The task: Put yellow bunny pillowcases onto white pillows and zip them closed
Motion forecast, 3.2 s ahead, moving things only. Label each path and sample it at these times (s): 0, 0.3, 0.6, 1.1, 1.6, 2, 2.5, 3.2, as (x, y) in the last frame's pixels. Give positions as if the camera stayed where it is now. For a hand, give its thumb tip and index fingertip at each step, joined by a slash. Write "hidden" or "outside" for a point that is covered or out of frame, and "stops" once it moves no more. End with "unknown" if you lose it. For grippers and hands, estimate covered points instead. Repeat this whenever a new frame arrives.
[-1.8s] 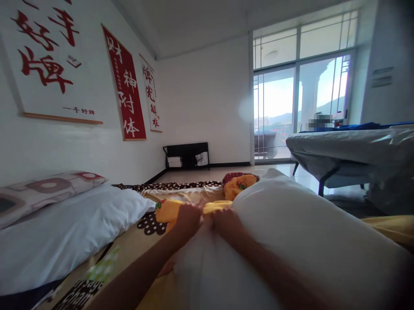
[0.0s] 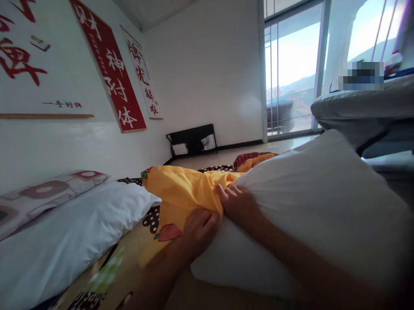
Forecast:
white pillow with navy stripe: (291, 211) (297, 212) (314, 218) hidden hidden outside hidden outside
yellow bunny pillowcase: (181, 198) (184, 196) (176, 200) (184, 170) (195, 152) (196, 214) (183, 154) (191, 233)
left hand: (212, 219)/(217, 216) (195, 222)/(200, 216) (170, 240)/(168, 238) (193, 262)/(187, 257) (211, 301)/(207, 294) outside (223, 270)/(223, 269) unknown
right hand: (221, 192)/(218, 189) (223, 190)/(222, 191) (228, 192)/(226, 195) (369, 169)/(344, 177) (413, 147)/(395, 152) (287, 184)/(279, 177) (389, 148)/(361, 157) (280, 189)/(270, 183)

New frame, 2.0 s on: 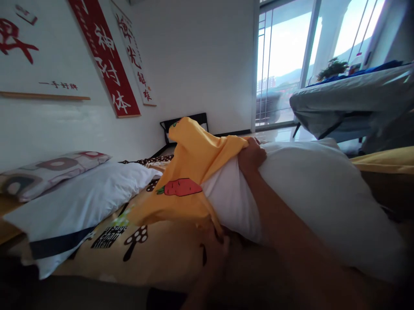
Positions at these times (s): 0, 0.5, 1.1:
white pillow with navy stripe: (291, 189) (294, 181) (291, 184)
yellow bunny pillowcase: (191, 168) (184, 125) (188, 176)
left hand: (223, 235)/(221, 228) (206, 198)/(207, 199) unknown
right hand: (245, 146)/(243, 144) (262, 114)/(255, 118) (238, 145)/(235, 144)

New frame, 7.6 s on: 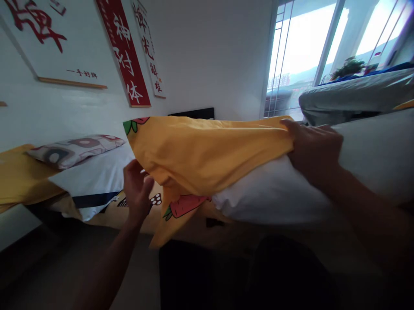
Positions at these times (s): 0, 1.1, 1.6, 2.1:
white pillow with navy stripe: (307, 181) (305, 182) (297, 167) (285, 168)
yellow bunny pillowcase: (197, 159) (202, 164) (199, 158) (196, 144)
right hand: (285, 138)/(282, 126) (259, 168)/(256, 157) (264, 151)/(260, 152) (270, 131)/(273, 130)

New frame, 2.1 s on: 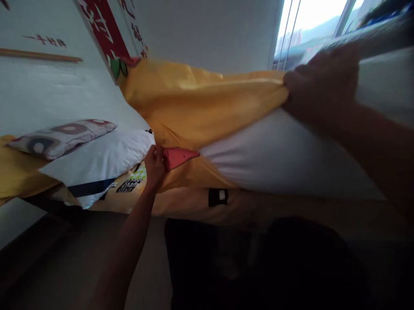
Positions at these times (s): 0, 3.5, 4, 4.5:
white pillow with navy stripe: (304, 138) (271, 154) (264, 155) (264, 161)
yellow bunny pillowcase: (191, 116) (191, 164) (189, 167) (183, 181)
right hand: (290, 88)/(292, 88) (225, 163)/(222, 166) (217, 163)/(213, 166) (229, 184)/(222, 182)

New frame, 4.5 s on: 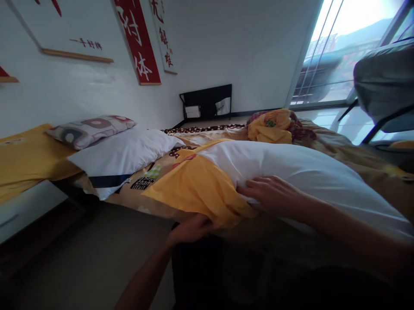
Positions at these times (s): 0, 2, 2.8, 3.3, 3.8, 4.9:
white pillow with navy stripe: (294, 181) (281, 190) (334, 71) (240, 178) (256, 204) (256, 204)
yellow bunny pillowcase: (197, 188) (189, 196) (186, 92) (212, 121) (227, 139) hidden
left hand: (221, 221)/(217, 229) (195, 160)/(189, 156) (215, 48)/(219, 47) unknown

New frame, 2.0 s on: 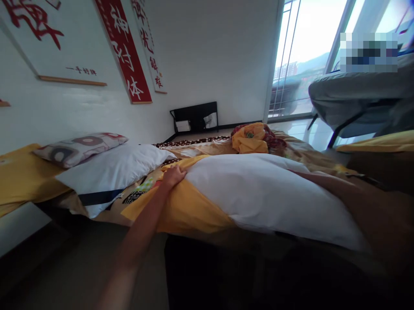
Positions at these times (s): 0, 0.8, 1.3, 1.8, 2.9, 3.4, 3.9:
white pillow with navy stripe: (265, 194) (281, 99) (229, 186) (245, 210) (245, 210) (254, 217) (238, 179)
yellow bunny pillowcase: (181, 205) (173, 117) (196, 138) (211, 151) hidden (221, 179) (220, 154)
left hand: (185, 171)/(180, 168) (192, 89)/(194, 89) unknown

